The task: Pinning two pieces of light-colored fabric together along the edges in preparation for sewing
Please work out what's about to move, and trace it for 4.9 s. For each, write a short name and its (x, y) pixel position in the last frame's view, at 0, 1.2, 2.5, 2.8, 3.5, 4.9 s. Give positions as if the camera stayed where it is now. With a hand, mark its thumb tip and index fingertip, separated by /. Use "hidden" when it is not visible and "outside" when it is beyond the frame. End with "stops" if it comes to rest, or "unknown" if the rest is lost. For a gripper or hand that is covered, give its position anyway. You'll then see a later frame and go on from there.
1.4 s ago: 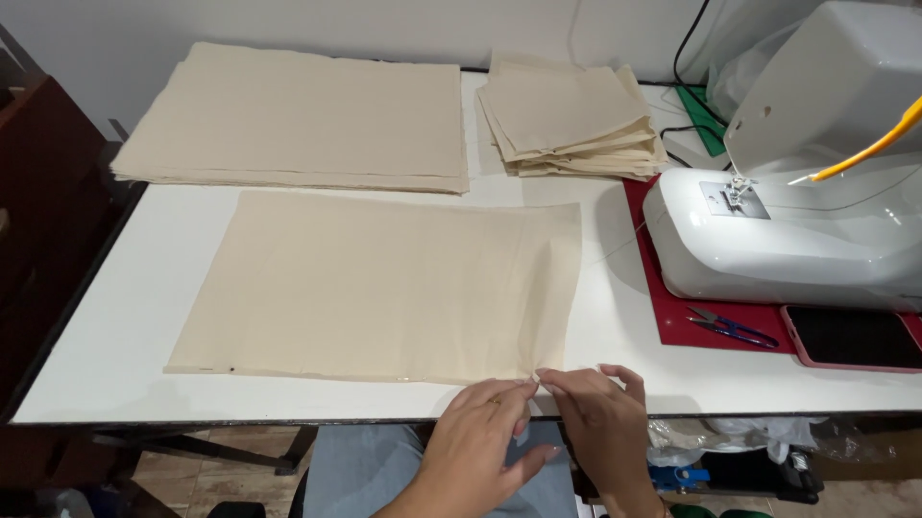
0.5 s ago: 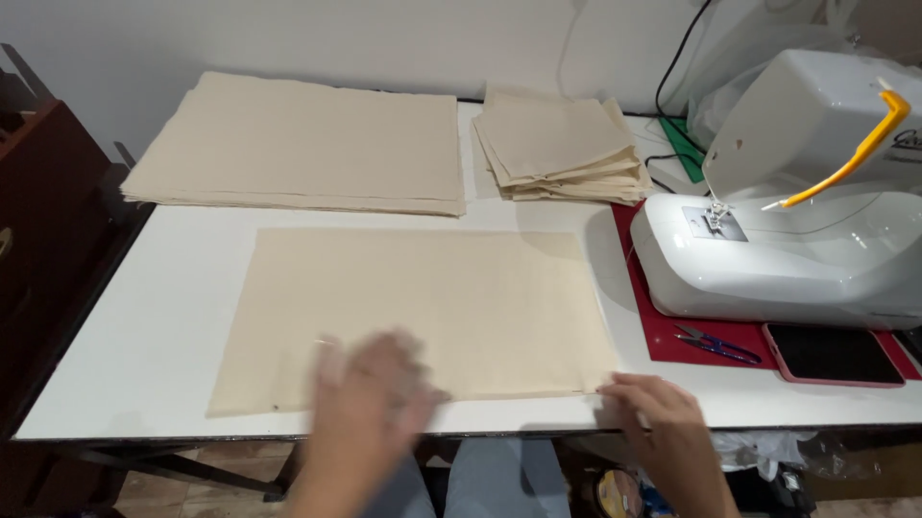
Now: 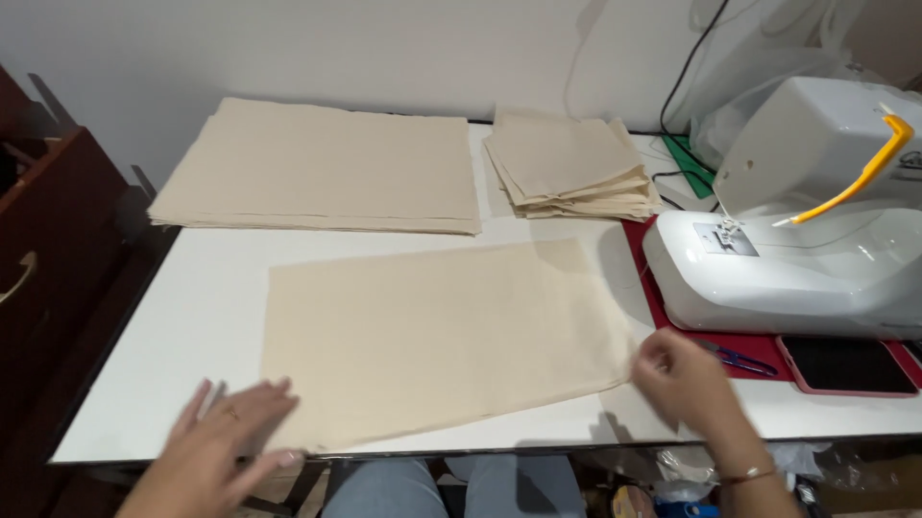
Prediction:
beige fabric piece with pinned hem: (439, 340) (471, 357) (562, 151) stops
beige fabric piece: (331, 161) (331, 161) (333, 157) (319, 137) (474, 321) (465, 328)
left hand: (300, 457)/(303, 398) (397, 463)/(428, 447) unknown
right hand: (635, 369)/(637, 370) (521, 315)/(521, 284) (430, 191)/(424, 192) (447, 156)/(421, 158) (642, 420)/(616, 385) (304, 405)/(322, 413)

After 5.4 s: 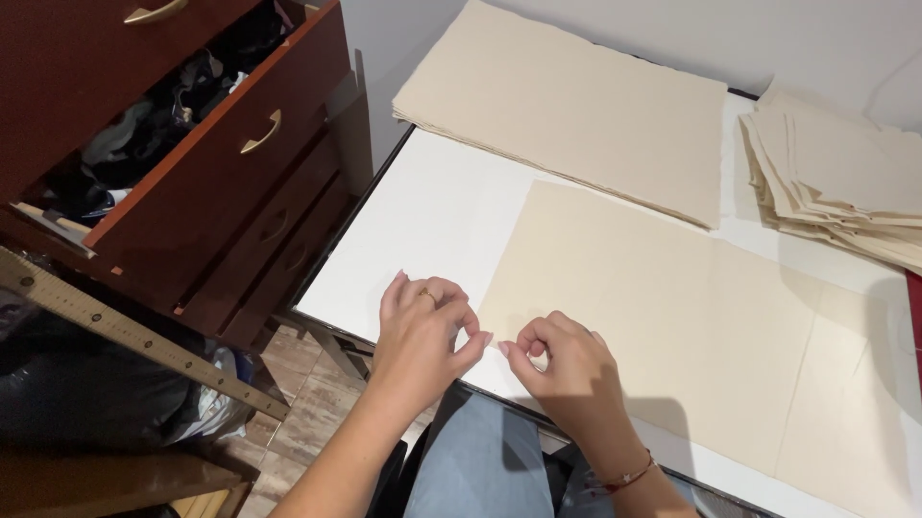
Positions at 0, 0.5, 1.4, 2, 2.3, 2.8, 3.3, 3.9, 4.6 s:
left hand: (486, 335)/(470, 333) (452, 333)/(462, 320) (483, 387)/(468, 360) (506, 427)/(495, 353) (518, 435)/(499, 349) (526, 440)/(520, 359) (531, 443)/(506, 355) (550, 459)/(539, 366) (583, 480)/(579, 383)
right hand: (506, 346)/(526, 363) (508, 351)/(527, 363) (505, 354)/(523, 368) (521, 368)/(530, 371) (538, 365)/(548, 373) (545, 380)/(561, 377) (561, 380)/(569, 384) (581, 388)/(585, 391) (596, 398)/(614, 406)

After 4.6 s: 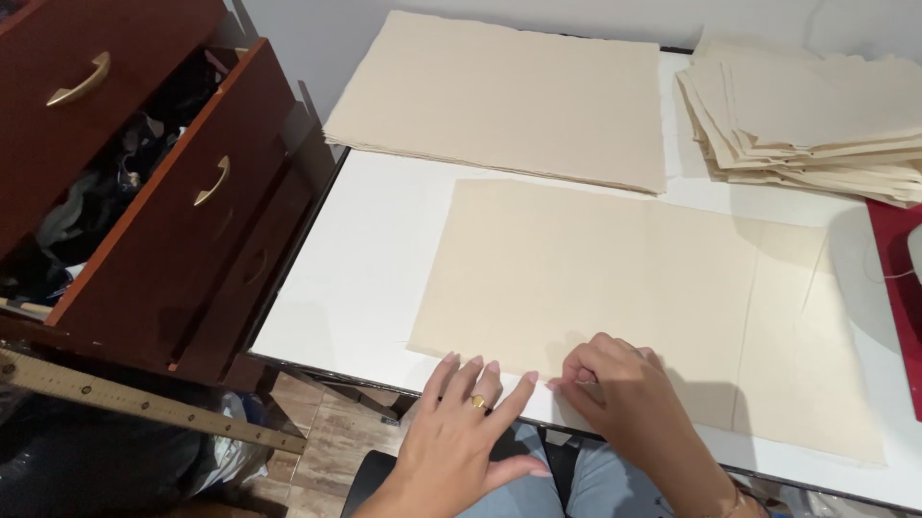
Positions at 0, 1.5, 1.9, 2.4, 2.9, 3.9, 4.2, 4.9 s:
beige fabric piece: (637, 302) (639, 303) (643, 300) (586, 293) (587, 294) (583, 290) stops
left hand: (550, 471)/(531, 375) (599, 486)/(584, 387) (620, 507)/(603, 393) (562, 480)/(539, 382) (575, 477)/(563, 389) (604, 487)/(580, 392) (623, 493)/(607, 402) (652, 506)/(630, 408)
right hand: (560, 385)/(578, 390) (628, 404)/(625, 406) (627, 400)/(630, 404) (580, 394)/(579, 395) (598, 402)/(602, 405) (630, 406)/(632, 410) (639, 415)/(644, 414) (668, 419)/(677, 419)

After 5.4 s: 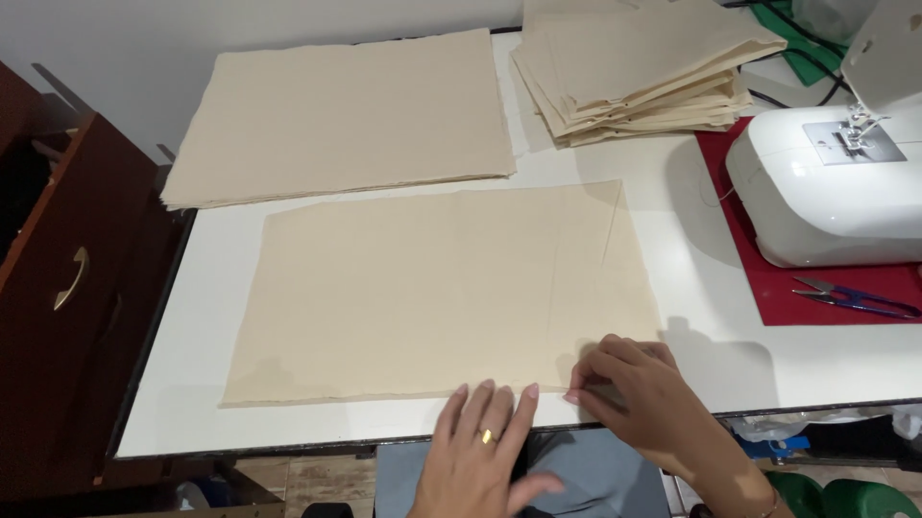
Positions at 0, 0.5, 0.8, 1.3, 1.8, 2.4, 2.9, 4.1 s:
beige fabric piece: (447, 291) (453, 292) (453, 289) (453, 291) (453, 291) (459, 290) (459, 290) (464, 301)
left hand: (570, 487)/(534, 390) (588, 478)/(556, 390) (597, 481)/(556, 388) (607, 483)/(578, 390) (629, 490)/(599, 387) (647, 485)/(622, 386) (663, 485)/(639, 387) (678, 474)/(660, 385)
right hand: (574, 390)/(583, 390) (585, 389)/(603, 395) (599, 382)/(609, 389) (627, 384)/(632, 387) (643, 389)/(650, 389) (655, 391)/(668, 390) (658, 386)/(683, 390) (693, 406)/(680, 381)

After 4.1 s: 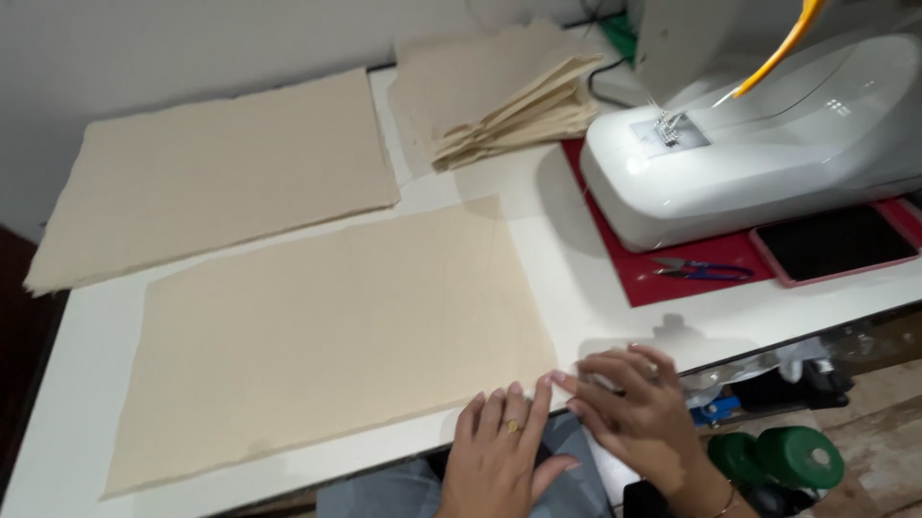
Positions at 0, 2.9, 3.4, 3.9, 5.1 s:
beige fabric piece: (334, 340) (353, 315) (353, 315) (353, 315) (284, 364)
small bunch of sewing pins: hidden outside outside (443, 290) (341, 343)
right hand: (568, 398)/(553, 376) outside outside (460, 281)/(460, 280) (225, 483)/(204, 479)

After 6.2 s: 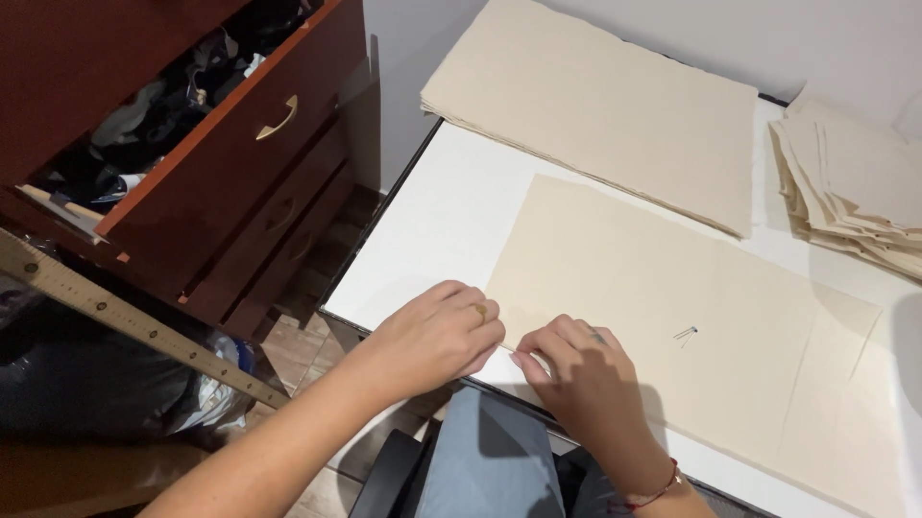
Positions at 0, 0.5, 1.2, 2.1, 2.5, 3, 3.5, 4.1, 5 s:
beige fabric piece: (684, 338) (682, 335) (683, 337) (684, 335) (685, 335) (696, 336) (710, 335) (681, 320) (671, 320)
single sewing pin: hidden hidden hidden hidden hidden hidden hidden (688, 330) (548, 346)
left hand: (491, 330)/(481, 338) (488, 333)/(475, 326) (475, 332)/(478, 321) (509, 412)/(495, 338) (518, 461)/(530, 347) (523, 471)/(546, 355) (523, 476)/(556, 359) (484, 368)/(543, 360) (498, 373)/(538, 347)
right hand: (518, 353)/(529, 358) (510, 349)/(524, 356) (510, 351)/(526, 363) (532, 363)/(544, 369) (545, 373)/(563, 375) (563, 375)/(579, 381) (647, 347)/(635, 342) (703, 336)/(700, 341) (557, 357)/(548, 354)

